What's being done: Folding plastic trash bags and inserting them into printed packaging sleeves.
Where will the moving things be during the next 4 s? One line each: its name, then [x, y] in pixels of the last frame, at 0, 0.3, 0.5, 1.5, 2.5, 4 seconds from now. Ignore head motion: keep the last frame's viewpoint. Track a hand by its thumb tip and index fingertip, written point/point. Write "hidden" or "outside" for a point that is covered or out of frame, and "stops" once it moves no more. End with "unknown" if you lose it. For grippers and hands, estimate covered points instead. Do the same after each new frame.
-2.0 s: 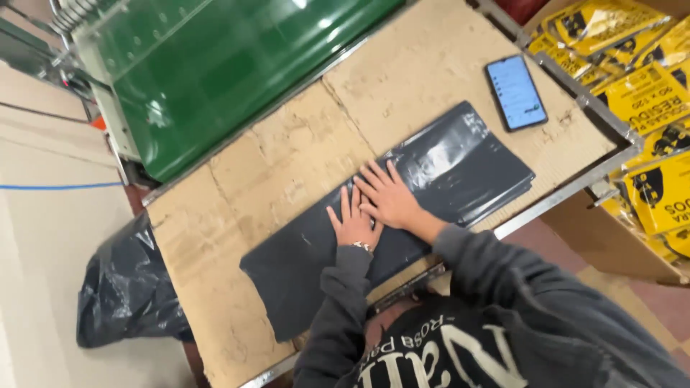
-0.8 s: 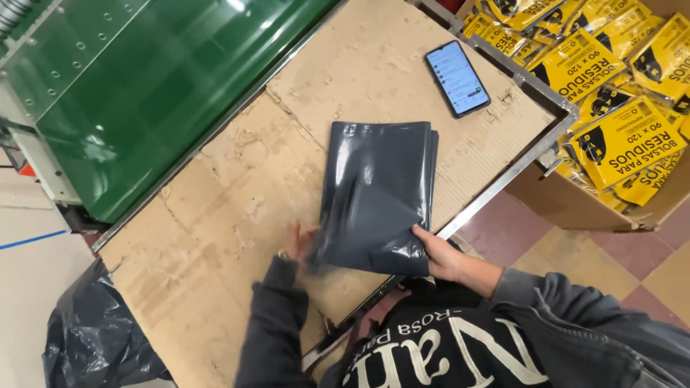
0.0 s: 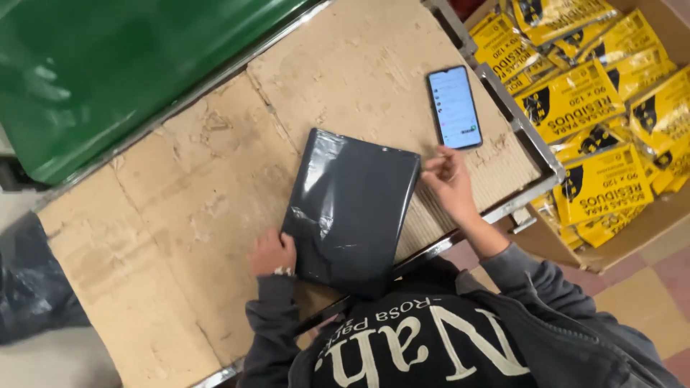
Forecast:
folded black trash bags: [351, 210] [341, 229] [326, 234] [320, 160] [362, 216] [319, 244]
yellow printed packaging sleeve: hidden outside outside outside [191, 211] [176, 195]
left hand: [290, 224]/[279, 232] [311, 205]/[296, 202] [266, 299]/[253, 289] outside [257, 205]/[253, 194] [224, 246]/[220, 250]
right hand: [419, 174]/[433, 148] [368, 193]/[365, 146] [356, 161]/[357, 139] [353, 141]/[357, 133] [406, 203]/[402, 185] [264, 290]/[234, 277]

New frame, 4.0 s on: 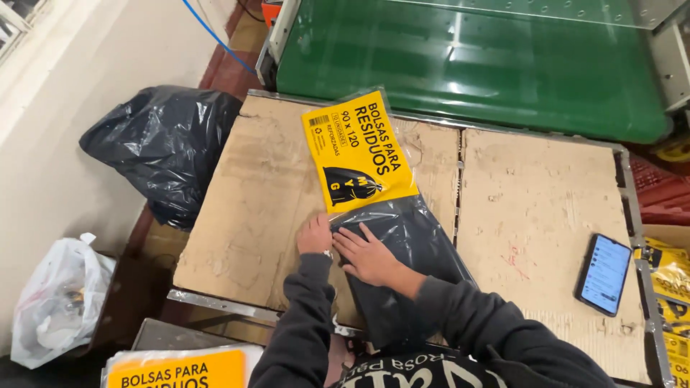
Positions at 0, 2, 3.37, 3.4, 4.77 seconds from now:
folded black trash bags: [408, 267] [392, 269] outside outside hidden
yellow printed packaging sleeve: [361, 156] [385, 234] outside outside outside
left hand: [326, 217]/[321, 217] [341, 282]/[339, 279] [491, 385]/[493, 383] outside outside
right hand: [339, 266]/[330, 239] [451, 283]/[438, 281] outside outside [591, 282]/[588, 272]

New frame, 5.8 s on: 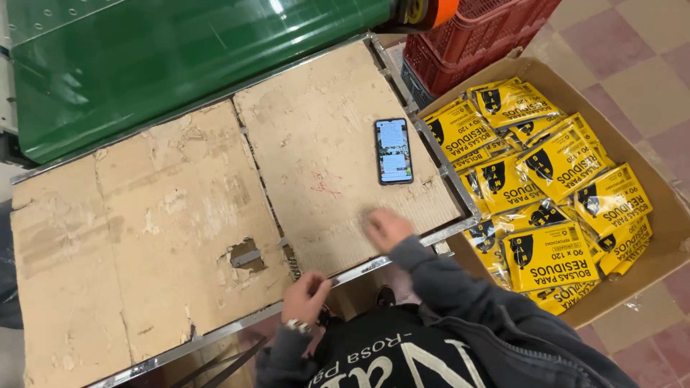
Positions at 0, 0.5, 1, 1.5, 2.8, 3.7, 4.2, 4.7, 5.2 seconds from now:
left hand: [330, 281]/[327, 286] [289, 293]/[288, 292] [288, 301]/[286, 305] [287, 296]/[285, 301] [229, 301]/[223, 293] outside [248, 385]/outside [152, 346]/[138, 341] [220, 295]/[210, 280]
right hand: [365, 226]/[363, 219] [417, 184]/[407, 166] [418, 180]/[410, 163] [398, 226]/[399, 227] [314, 210]/[318, 189] [286, 196]/[281, 188] [271, 202]/[265, 193] [254, 213]/[251, 193] [278, 243]/[283, 225]

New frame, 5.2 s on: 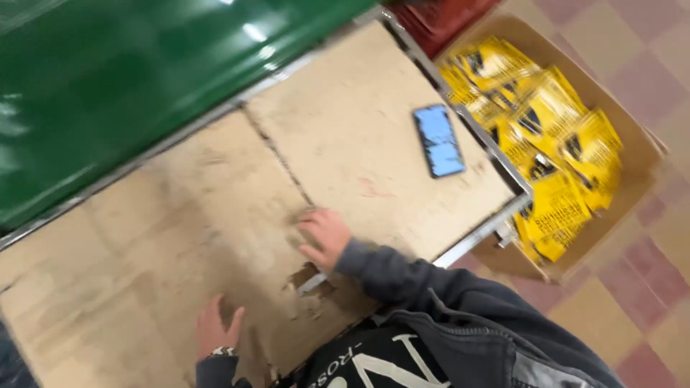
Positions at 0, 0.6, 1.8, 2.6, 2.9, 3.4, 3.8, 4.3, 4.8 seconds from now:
left hand: [241, 307]/[222, 293] [228, 305]/[206, 306] [228, 303]/[206, 306] [228, 303]/[206, 306] [228, 303]/[207, 305] [227, 304]/[206, 306] [227, 302]/[205, 307] stops
right hand: [305, 242]/[303, 220] [418, 187]/[445, 160] [415, 186]/[438, 158] [415, 185]/[440, 160] [415, 186]/[438, 160] [415, 186]/[440, 159] [414, 187]/[440, 164] [416, 185]/[437, 166] [413, 173]/[430, 146]

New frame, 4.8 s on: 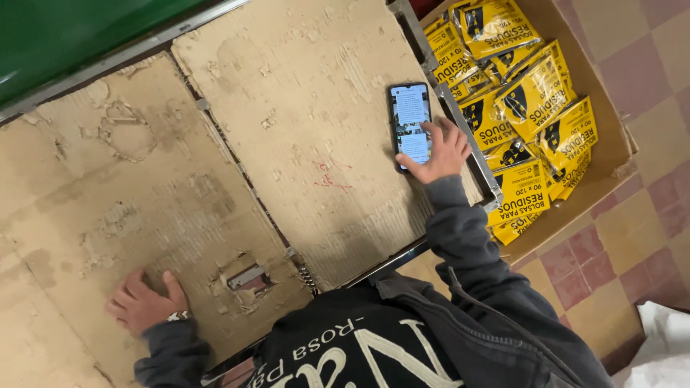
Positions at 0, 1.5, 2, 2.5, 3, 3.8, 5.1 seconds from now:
left hand: [166, 272]/[140, 274] [163, 269]/[137, 271] [162, 265]/[136, 267] [165, 253]/[139, 254] [163, 255]/[136, 256] [205, 316]/[194, 304] outside
right hand: [396, 158]/[422, 128] [406, 195]/[426, 162] [407, 193]/[430, 164] [409, 185]/[432, 156] [408, 187]/[431, 158] [399, 175]/[424, 148] [243, 310]/[261, 301]

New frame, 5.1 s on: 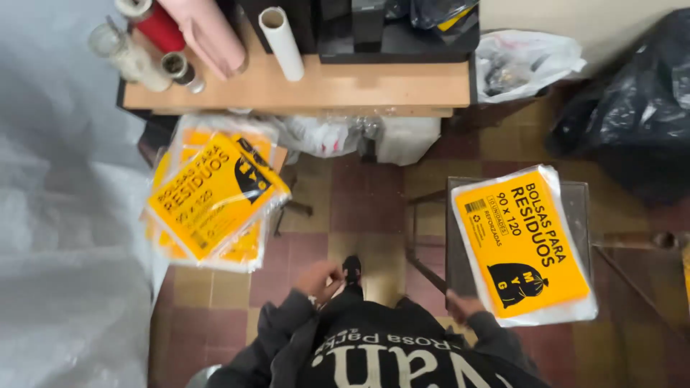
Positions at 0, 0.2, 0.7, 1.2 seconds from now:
stack of yellow printed sleeves: [523, 246] [480, 197] [425, 192] [394, 260]
gray metal-legged stool: [517, 248] [478, 216] [429, 236] [397, 317]
left hand: [342, 274]/[341, 273] [329, 256]/[327, 252] [356, 211]/[361, 188] [339, 292]/[355, 281]
right hand: [450, 287]/[447, 301] [458, 270]/[450, 285] [426, 290]/[424, 295] [370, 381]/outside

